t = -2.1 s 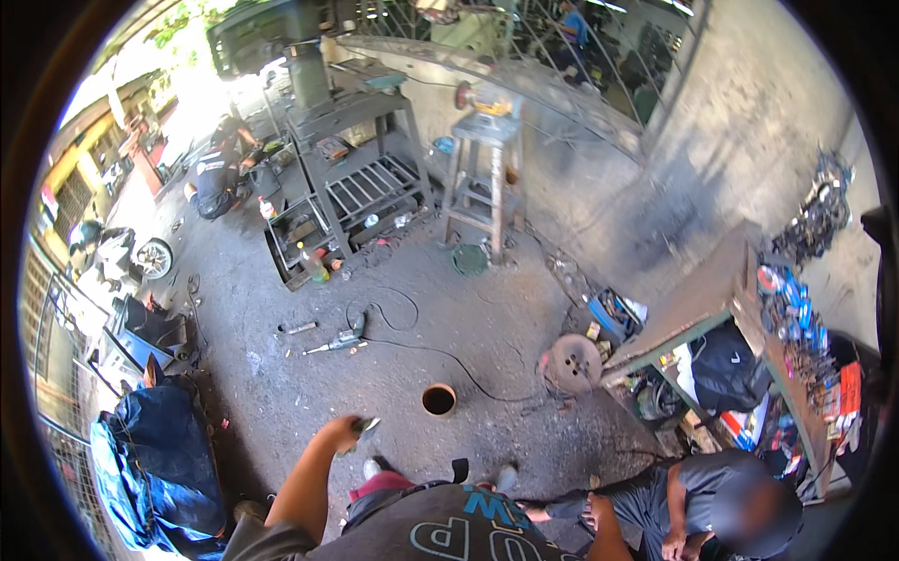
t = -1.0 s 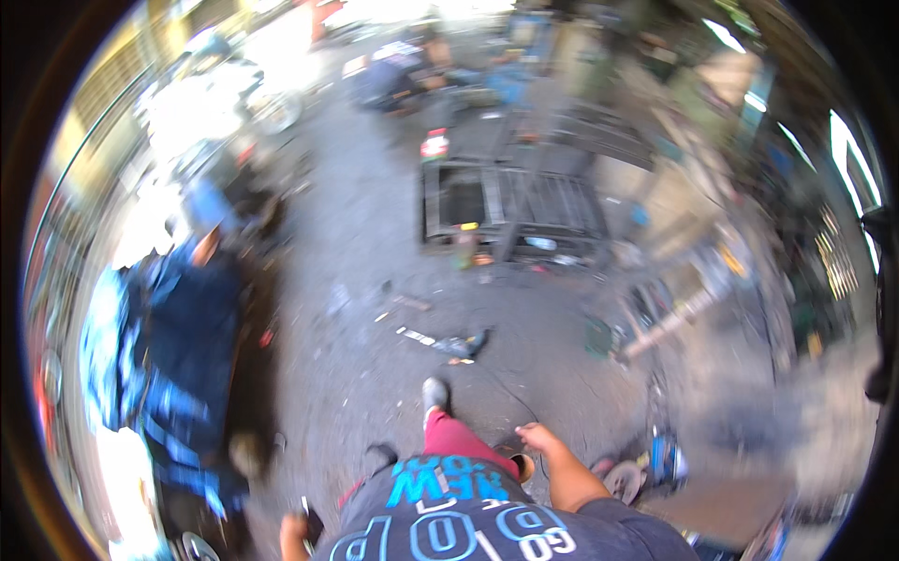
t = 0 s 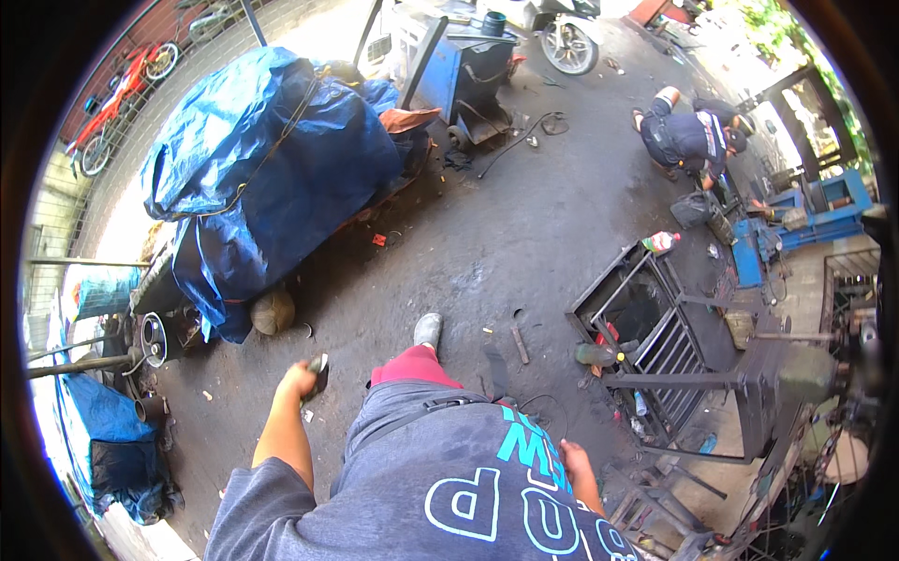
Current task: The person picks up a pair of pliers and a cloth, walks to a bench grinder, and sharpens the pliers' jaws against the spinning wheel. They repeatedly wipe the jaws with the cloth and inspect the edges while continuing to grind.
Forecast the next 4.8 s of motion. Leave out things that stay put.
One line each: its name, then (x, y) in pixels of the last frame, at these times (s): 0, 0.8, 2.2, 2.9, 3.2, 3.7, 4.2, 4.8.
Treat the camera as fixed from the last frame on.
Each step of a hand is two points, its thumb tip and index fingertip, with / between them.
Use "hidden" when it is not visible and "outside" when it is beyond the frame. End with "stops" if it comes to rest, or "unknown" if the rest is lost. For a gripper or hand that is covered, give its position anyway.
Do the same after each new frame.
green and grey cloth rag: (317, 374) (353, 338) (632, 77) (613, 68) (567, 71) (538, 74) (560, 86) (618, 64)
teal-handled long-nose pliers: hidden (551, 85) (551, 85) (551, 85) (551, 85) (554, 89) (566, 87) (623, 71)
left hand: (312, 377)/(313, 368) (349, 328)/(343, 328) (634, 77)/(634, 70) (610, 69)/(611, 67) (572, 72)/(564, 70) (550, 89)/(548, 85) (566, 88)/(563, 86) (625, 67)/(623, 71)
right hand: (561, 439)/(558, 443) (612, 303)/(610, 313) (641, 79)/(626, 77) (620, 68)/(617, 72) (629, 102)/(625, 106) (580, 101)/(575, 101) (583, 100)/(579, 102) (615, 70)/(622, 77)

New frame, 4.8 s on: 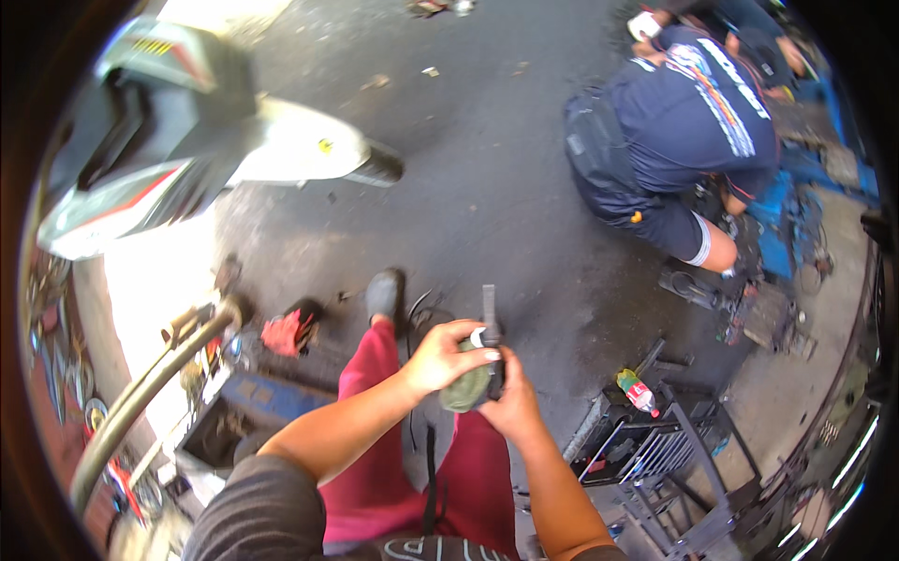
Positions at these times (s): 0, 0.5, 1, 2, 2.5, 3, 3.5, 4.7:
green and grey cloth rag: (466, 381) (402, 437) outside outside outside outside outside (359, 526)
teal-handled long-nose pliers: (492, 337) (508, 426) outside outside (400, 556) (384, 552) (468, 551) (596, 358)
left hand: (494, 356)/(493, 339) (414, 404)/(427, 374) (209, 548)/(217, 466) outside outside outside outside (341, 508)/(342, 498)
right hand: (471, 394)/(498, 350) (498, 516)/(460, 447) outside outside outside/(426, 560) outside/(424, 548) outside/(455, 555) (601, 399)/(596, 379)

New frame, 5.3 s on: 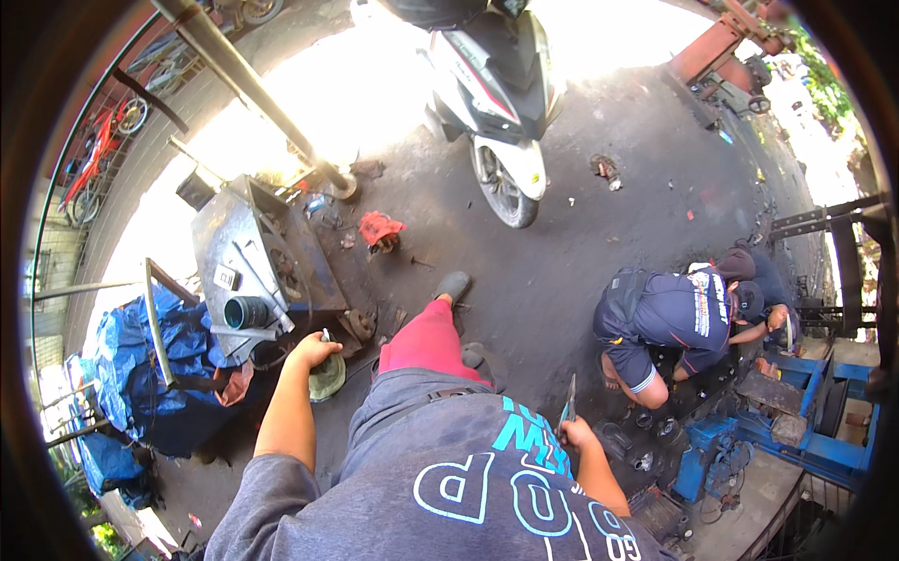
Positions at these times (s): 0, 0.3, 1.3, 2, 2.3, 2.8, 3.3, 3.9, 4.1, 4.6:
green and grey cloth rag: (326, 374) (341, 339) (417, 223) (498, 207) (500, 238) (483, 264) (497, 294) (545, 322) (569, 335) (586, 383)
teal-handled long-nose pliers: (569, 407) (577, 397) (551, 408) (432, 437) (391, 444) (365, 456) (355, 458) (397, 476) (408, 480) (347, 423)
left hand: (338, 347)/(323, 338) (351, 308)/(342, 305) (441, 207)/(437, 203) (518, 210)/(522, 215) (518, 234)/(517, 233) (507, 278)/(513, 278) (516, 313)/(518, 310) (563, 328)/(560, 328) (584, 355)/(582, 356) (592, 406)/(592, 404)
right hand: (560, 426)/(559, 423) (564, 416)/(563, 411) (534, 417)/(533, 418) (410, 422)/(408, 421) (369, 428)/(367, 426) (351, 442)/(349, 440) (335, 439)/(333, 435) (378, 460)/(376, 457) (394, 465)/(394, 463) (350, 401)/(344, 392)

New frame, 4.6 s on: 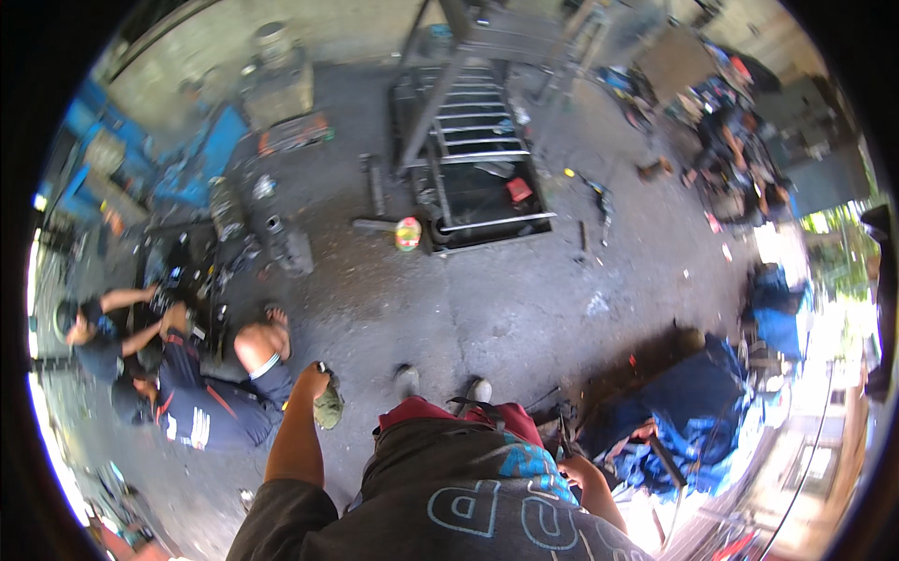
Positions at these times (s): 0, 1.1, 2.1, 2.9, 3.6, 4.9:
green and grey cloth rag: (327, 404) (499, 320) (735, 276) (742, 244) (745, 227) (770, 231)
teal-handled long-nose pliers: (565, 442) (635, 432) (686, 393) (751, 322) (754, 311) (783, 281)
left hand: (324, 375)/(320, 366) (519, 301)/(509, 290) (739, 273)/(741, 277) (704, 229)/(699, 228) (748, 226)/(746, 226) (771, 229)/(768, 228)
right hand: (555, 467)/(555, 468) (625, 444)/(621, 445) (681, 395)/(679, 396) (749, 323)/(746, 325) (754, 310)/(752, 309) (785, 284)/(784, 286)

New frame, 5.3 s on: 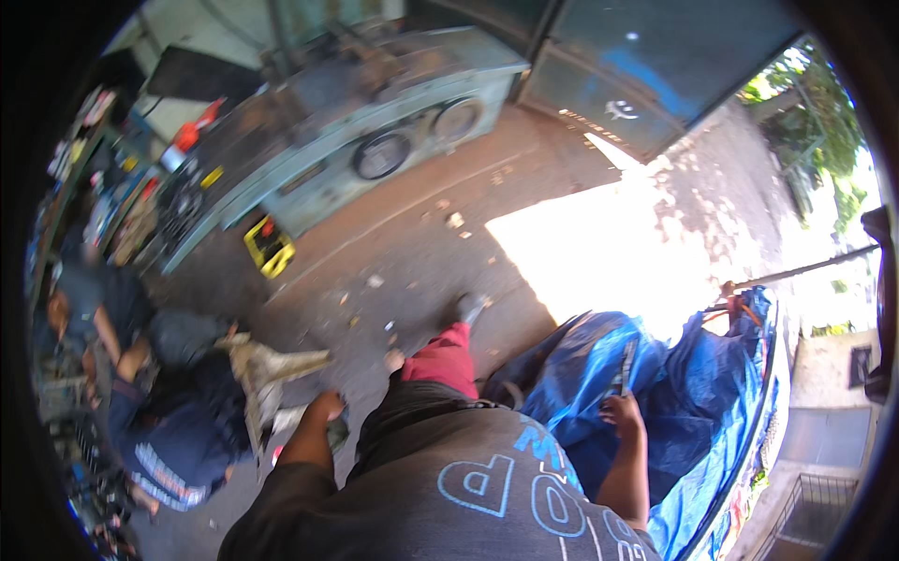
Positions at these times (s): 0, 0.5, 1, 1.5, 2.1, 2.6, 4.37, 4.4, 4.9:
green and grey cloth rag: (337, 428) (479, 168) (548, 200) (622, 179) (703, 149) hidden (577, 7) (576, 8) outside
teal-handled long-nose pliers: (622, 379) (621, 390) (694, 310) (710, 303) (732, 262) (755, 177) (621, 29) (618, 27) outside
left hand: (340, 403)/(339, 400) (494, 149)/(496, 145) (556, 185)/(551, 184) (628, 170)/(624, 171) (704, 143)/(703, 144) (673, 155)/(670, 157) (570, 3)/(567, 2) (568, 3)/(565, 3) outside
right hand: (608, 401)/(607, 395) (602, 403)/(601, 406) (688, 317)/(685, 321) (707, 306)/(706, 307) (730, 262)/(727, 264) (753, 180)/(753, 181) (626, 31)/(626, 33) (622, 29)/(622, 31) outside

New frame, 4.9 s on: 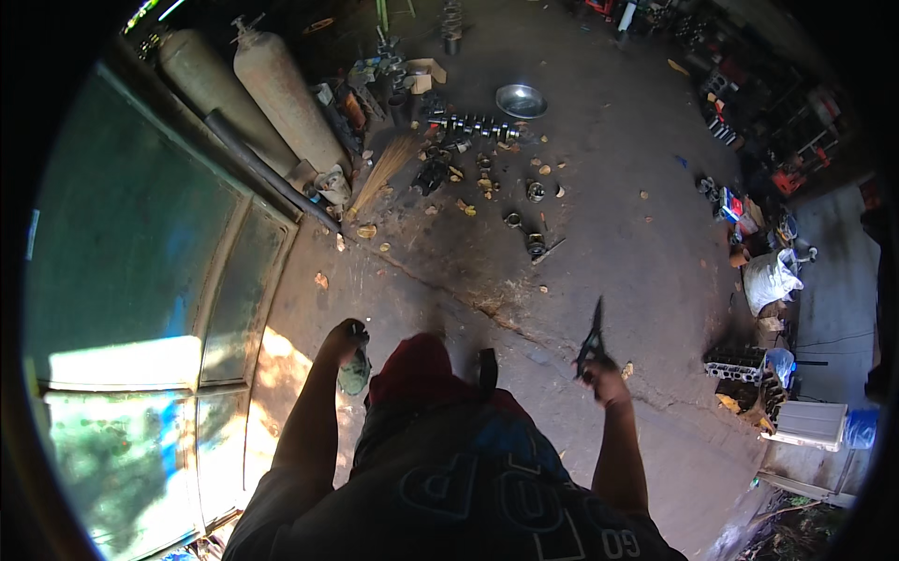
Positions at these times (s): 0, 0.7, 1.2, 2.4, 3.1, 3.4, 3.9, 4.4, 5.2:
green and grey cloth rag: (354, 370) (460, 162) (502, 211) (521, 201) (518, 202) (518, 202) (518, 203) (526, 204) (527, 207)
teal-handled long-nose pliers: (593, 344) (590, 257) (542, 217) (536, 228) stops
left hand: (364, 341)/(360, 334) (480, 159)/(486, 159) (521, 210)/(521, 209) (530, 219)/(534, 221) (531, 217)/(532, 221) (532, 217)/(533, 221) (532, 216)/(534, 221) (536, 223)/(540, 224) (547, 224)/(539, 221)
right hand: (584, 366)/(584, 352) (574, 250)/(571, 249) (531, 212)/(527, 211) (529, 225)/(530, 221) (529, 226)/(530, 222) (529, 226)/(531, 222) (530, 226)/(531, 222) (535, 230)/(537, 223) (537, 227)/(539, 222)

